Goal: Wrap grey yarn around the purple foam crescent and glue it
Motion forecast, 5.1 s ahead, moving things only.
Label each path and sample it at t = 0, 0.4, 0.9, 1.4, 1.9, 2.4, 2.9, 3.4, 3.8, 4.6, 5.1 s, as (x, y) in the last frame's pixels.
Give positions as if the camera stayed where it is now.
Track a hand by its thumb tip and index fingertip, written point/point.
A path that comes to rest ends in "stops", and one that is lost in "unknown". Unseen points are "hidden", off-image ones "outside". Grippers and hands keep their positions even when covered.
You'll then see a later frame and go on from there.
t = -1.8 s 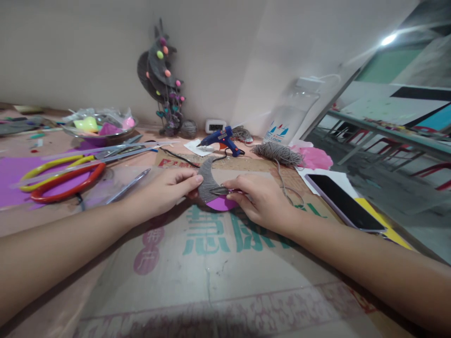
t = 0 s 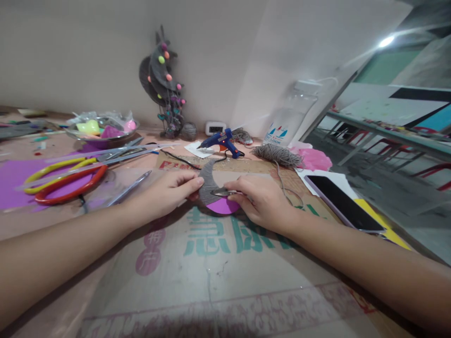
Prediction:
small thread snips with pink handles: (228, 192) (228, 195) (229, 195) (228, 195) (229, 186) (229, 183) (229, 184) (229, 184) (228, 188) (227, 192) (226, 194)
right hand: (233, 194)/(226, 189) (231, 194)/(225, 191) (231, 194)/(225, 192) (229, 195)/(224, 191) (234, 190)/(228, 178) (234, 187)/(228, 176) (234, 188)/(227, 177) (233, 188)/(226, 177) (232, 191)/(225, 182) (229, 193)/(221, 186) (229, 195)/(222, 191)

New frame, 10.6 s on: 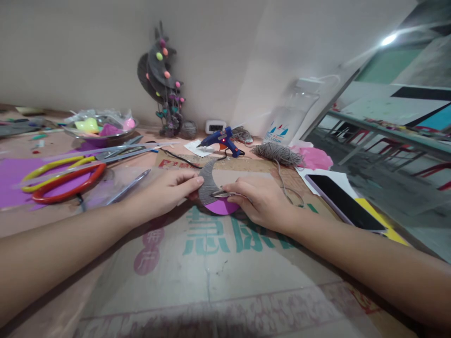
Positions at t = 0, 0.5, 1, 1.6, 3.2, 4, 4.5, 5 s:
purple foam crescent partly wrapped in grey yarn: (208, 193) (208, 194) (209, 195) (209, 195) (220, 177) (211, 185) (214, 193) hidden
small thread snips with pink handles: (228, 194) (227, 192) (225, 193) (225, 193) (237, 167) stops
grey yarn strand: (286, 191) (286, 191) (286, 191) (286, 191) (286, 191) (219, 207) (209, 215) (209, 215)
left hand: (205, 179)/(196, 196) (205, 180)/(196, 196) (206, 181)/(197, 198) (206, 182)/(197, 199) (201, 174)/(204, 167) (200, 168)/(192, 180) (203, 178)/(198, 184) unknown
right hand: (231, 195)/(224, 192) (231, 195)/(224, 188) (228, 194)/(221, 189) (228, 195)/(220, 190) (241, 184)/(240, 185) (225, 208)/(223, 209) (221, 187)/(221, 191) (233, 172)/(239, 190)

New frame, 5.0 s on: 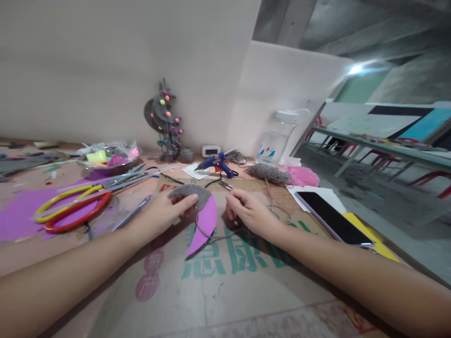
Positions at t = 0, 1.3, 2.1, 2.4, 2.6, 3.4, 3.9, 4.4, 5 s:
blue hot glue gun: (214, 162) (230, 153) (238, 213) (234, 215) (233, 217) (229, 218) (228, 218) (229, 217) (233, 213)
right hand: (226, 195)/(232, 212) (224, 165)/(223, 168) (230, 224)/(237, 221) (225, 229)/(234, 225) (225, 231)/(231, 224) (224, 229)/(236, 227) (223, 229)/(234, 227) (224, 227)/(237, 225) (227, 222)/(240, 221)

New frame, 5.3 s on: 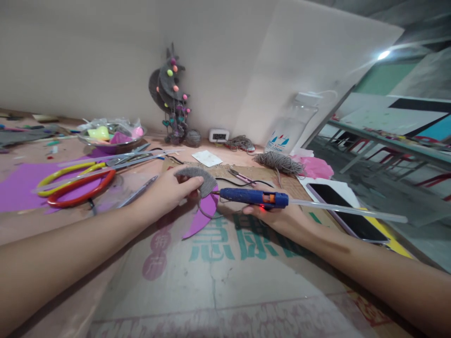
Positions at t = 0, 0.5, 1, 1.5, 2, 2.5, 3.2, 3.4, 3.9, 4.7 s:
blue hot glue gun: (253, 196) (256, 192) (268, 176) (283, 155) (227, 133) (223, 144) stops
grey yarn strand: (217, 218) (217, 218) (217, 218) (217, 218) (217, 218) (217, 218) (209, 211) (206, 172) (226, 189) (220, 189)
left hand: (205, 178)/(200, 182) (204, 179)/(201, 180) (204, 178)/(200, 182) (203, 178)/(201, 181) (204, 180)/(203, 181) (201, 172)/(197, 182) (200, 172)/(197, 182) (201, 177)/(200, 184) (202, 176)/(197, 187) (203, 177)/(197, 191)

